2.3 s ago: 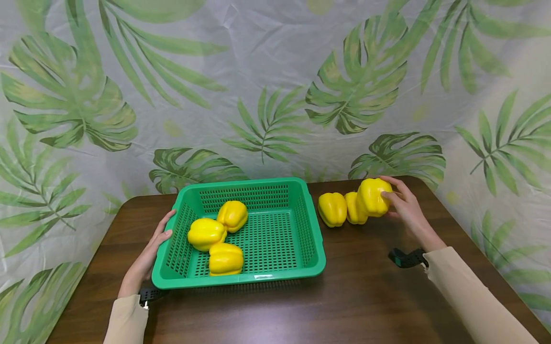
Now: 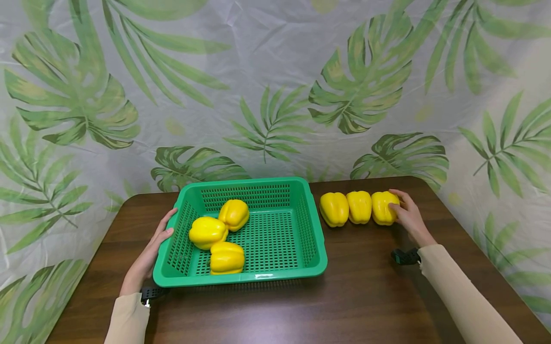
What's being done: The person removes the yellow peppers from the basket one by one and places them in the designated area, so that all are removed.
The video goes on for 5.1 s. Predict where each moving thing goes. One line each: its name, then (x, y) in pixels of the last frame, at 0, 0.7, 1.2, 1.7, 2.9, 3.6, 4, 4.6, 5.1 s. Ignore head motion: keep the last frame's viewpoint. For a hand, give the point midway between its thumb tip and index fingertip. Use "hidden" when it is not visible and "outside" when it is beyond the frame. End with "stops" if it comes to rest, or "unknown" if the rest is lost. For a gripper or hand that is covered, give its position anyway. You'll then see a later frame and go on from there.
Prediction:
right hand: (393, 195) (402, 190) (393, 186) (360, 187) (299, 187) (269, 196) (258, 199) (250, 202) (240, 205)

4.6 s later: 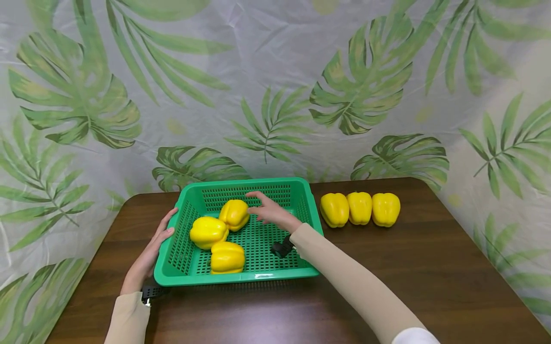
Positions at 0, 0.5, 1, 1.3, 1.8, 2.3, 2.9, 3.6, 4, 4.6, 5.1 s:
yellow bell pepper: (234, 215) (234, 215) (234, 215) (236, 215) (239, 211) (242, 204) (254, 201) (278, 200) (290, 198) (310, 199) (323, 201)
right hand: (250, 202) (241, 205) (238, 206) (239, 206) (242, 202) (247, 196) (262, 193) (287, 192) (299, 190) (319, 191) (333, 193)

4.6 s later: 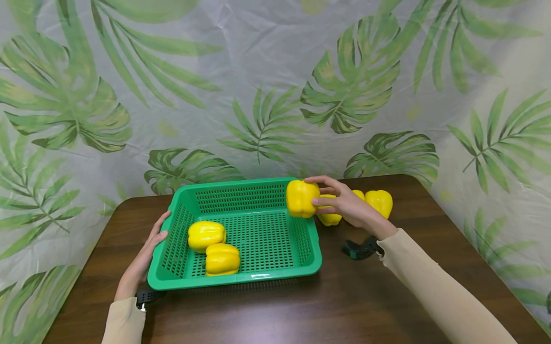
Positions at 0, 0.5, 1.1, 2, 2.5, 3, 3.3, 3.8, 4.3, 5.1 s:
yellow bell pepper: (303, 198) (316, 199) (326, 204) (337, 220) (338, 231) (339, 239) stops
right hand: (312, 190) (326, 192) (336, 196) (346, 213) (347, 222) (348, 230) (347, 231) (347, 230) (347, 226) (345, 208)

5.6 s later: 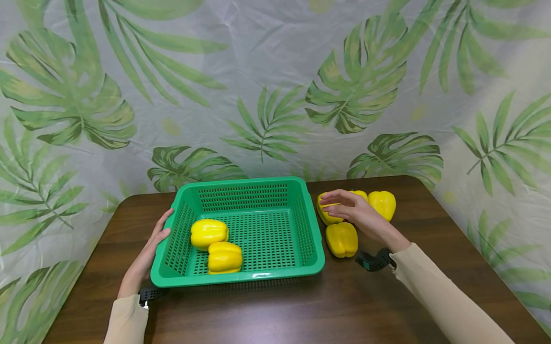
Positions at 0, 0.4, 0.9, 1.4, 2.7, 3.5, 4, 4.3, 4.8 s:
yellow bell pepper: (225, 258) (225, 258) (225, 258) (225, 258) (225, 258) (223, 259) (221, 259) (223, 257) (228, 247)
right hand: (328, 203) (306, 201) (277, 209) (255, 216) (226, 245) (225, 251) (224, 251) (227, 248) (234, 235)

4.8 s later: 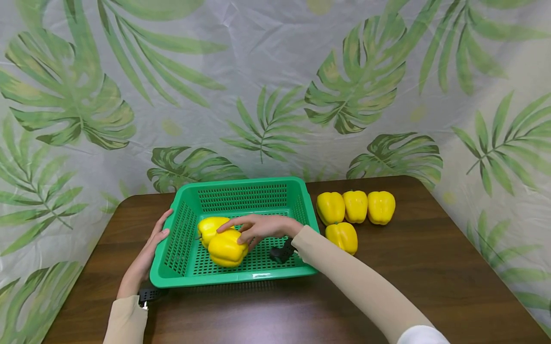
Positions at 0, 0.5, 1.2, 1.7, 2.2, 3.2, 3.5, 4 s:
yellow bell pepper: (227, 247) (235, 237) (250, 222) (262, 215) (275, 211) (304, 205) (312, 206) (326, 208)
right hand: (233, 236) (243, 226) (257, 212) (271, 205) (285, 201) (314, 197) (323, 198) (337, 200)

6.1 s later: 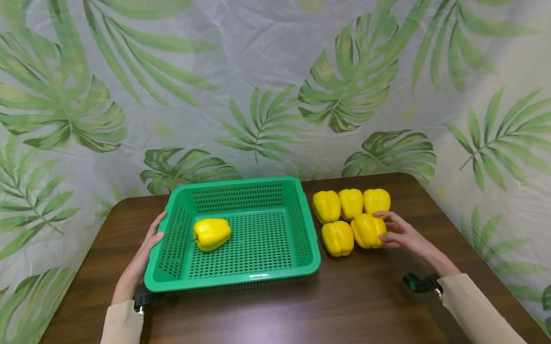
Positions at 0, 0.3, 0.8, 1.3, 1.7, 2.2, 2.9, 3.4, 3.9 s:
right hand: (377, 224) (375, 226) (373, 227) (374, 226) (376, 223) (377, 211) (350, 197) (319, 193) (287, 194)

